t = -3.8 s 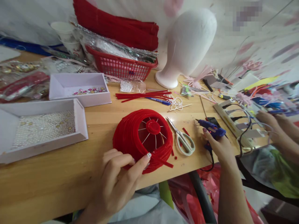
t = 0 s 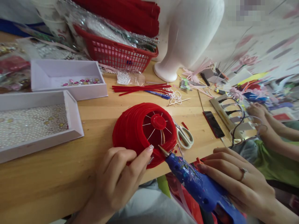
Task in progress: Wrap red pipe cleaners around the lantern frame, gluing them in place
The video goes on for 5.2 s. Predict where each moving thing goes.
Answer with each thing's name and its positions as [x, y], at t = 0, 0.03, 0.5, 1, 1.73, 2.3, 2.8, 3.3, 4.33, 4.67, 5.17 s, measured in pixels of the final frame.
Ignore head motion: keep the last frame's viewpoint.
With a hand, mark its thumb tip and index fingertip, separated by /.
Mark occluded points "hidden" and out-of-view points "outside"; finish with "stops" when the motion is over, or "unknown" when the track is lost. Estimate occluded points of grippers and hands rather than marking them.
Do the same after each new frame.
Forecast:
red pipe cleaner lantern: [145, 134] [145, 134] [145, 134] [147, 136] [148, 137] [148, 140] [146, 146] [145, 148] [141, 137] [141, 135] [145, 136]
blue hot glue gun: hidden hidden [208, 194] [221, 119] [210, 123] stops
white-handled scissors: [182, 134] [182, 134] [182, 134] [182, 134] [181, 130] [201, 135] [198, 162] [192, 215] [171, 174] [169, 170] [204, 161]
left hand: [142, 155]/[149, 148] [142, 155]/[149, 148] [142, 155]/[150, 148] [141, 157]/[150, 148] [149, 153]/[154, 146] [152, 154]/[156, 149] [152, 155]/[156, 152] [153, 153]/[154, 156] [152, 152]/[155, 154] [149, 152]/[154, 154] [151, 152]/[156, 152]

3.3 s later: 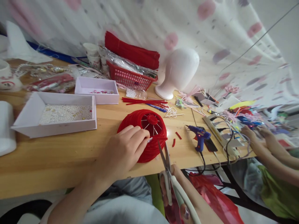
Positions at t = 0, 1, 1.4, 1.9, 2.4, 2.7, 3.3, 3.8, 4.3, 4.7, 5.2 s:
red pipe cleaner lantern: [143, 134] [140, 127] [140, 127] [143, 127] [150, 128] [152, 129] [149, 129] [148, 128] [147, 131] [147, 133] [147, 136]
white-handled scissors: [170, 176] [157, 153] [158, 155] [186, 151] [179, 138] [173, 136] stops
left hand: [147, 137]/[148, 141] [146, 137]/[149, 138] [145, 137]/[148, 138] [146, 138]/[150, 137] [147, 137]/[151, 138] [148, 138]/[152, 137] [146, 140]/[150, 135] [147, 137]/[150, 136] [149, 138]/[150, 136] [146, 138]/[148, 137] [145, 139]/[148, 138]
right hand: [176, 209]/[162, 186] [162, 184]/[158, 171] [152, 171]/[158, 172] [175, 152]/[178, 157] [175, 141]/[182, 142] [173, 139]/[177, 137] [160, 134]/[158, 134] [171, 125]/[168, 129] unknown

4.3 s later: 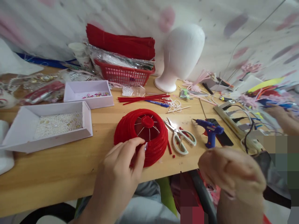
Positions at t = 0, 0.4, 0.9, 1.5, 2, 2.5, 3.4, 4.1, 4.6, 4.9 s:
red pipe cleaner lantern: [141, 137] [141, 139] [144, 141] [144, 146] [147, 149] [146, 148] [145, 147] [143, 132] [143, 129] [147, 127]
left hand: [142, 146]/[144, 143] [140, 146]/[143, 144] [139, 147]/[143, 146] [140, 145]/[141, 144] [147, 146]/[140, 134] [146, 146]/[139, 135] [139, 145]/[141, 144] [139, 145]/[144, 143] [138, 141]/[143, 134] [142, 133]/[145, 135]

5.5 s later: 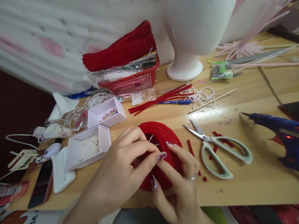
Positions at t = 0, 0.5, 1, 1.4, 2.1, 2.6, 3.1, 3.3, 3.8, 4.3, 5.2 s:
red pipe cleaner lantern: [156, 154] [158, 157] [158, 158] [157, 156] [152, 156] [154, 155] [147, 154] stops
left hand: [155, 146]/[159, 156] [157, 152]/[175, 145] [178, 161]/[186, 170] [166, 151]/[161, 166] [93, 121]/[93, 132] [80, 146]/[84, 143] [102, 156]/[91, 138] [96, 155]/[93, 145] [107, 155]/[108, 153] [104, 161]/[107, 159] [118, 182]/[112, 133]
right hand: [159, 177]/[156, 162] [158, 177]/[176, 161] [160, 177]/[168, 157] [159, 178]/[157, 154] [157, 176]/[181, 153] [158, 171]/[173, 150] [154, 183]/[173, 157] [157, 179]/[174, 155] [149, 165]/[150, 168] [151, 160]/[155, 171] [173, 209]/[164, 127]

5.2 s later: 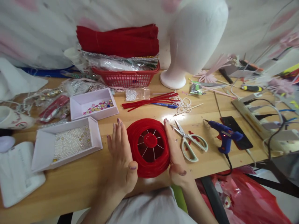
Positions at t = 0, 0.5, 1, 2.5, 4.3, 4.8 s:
red pipe cleaner lantern: [148, 147] [148, 147] [150, 148] [146, 145] [128, 110] [118, 103]
left hand: [136, 170]/[122, 126] [139, 168]/[123, 123] [126, 150]/[132, 117] [124, 154]/[126, 129] [125, 132]/[112, 104] [120, 125]/[105, 98]
right hand: [184, 180]/[168, 124] [188, 167]/[166, 121] [175, 141]/[165, 119] [168, 143]/[161, 126] unknown

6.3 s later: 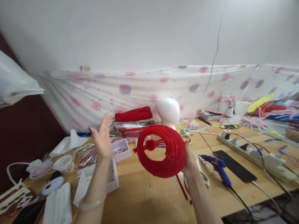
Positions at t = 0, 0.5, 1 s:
red pipe cleaner lantern: [161, 151] [159, 154] [162, 141]
left hand: [102, 130]/[123, 116] [146, 115]/[141, 104] [160, 125]/[158, 113]
right hand: [183, 137]/[170, 137] [169, 135]/[168, 143] [167, 134]/[166, 138]

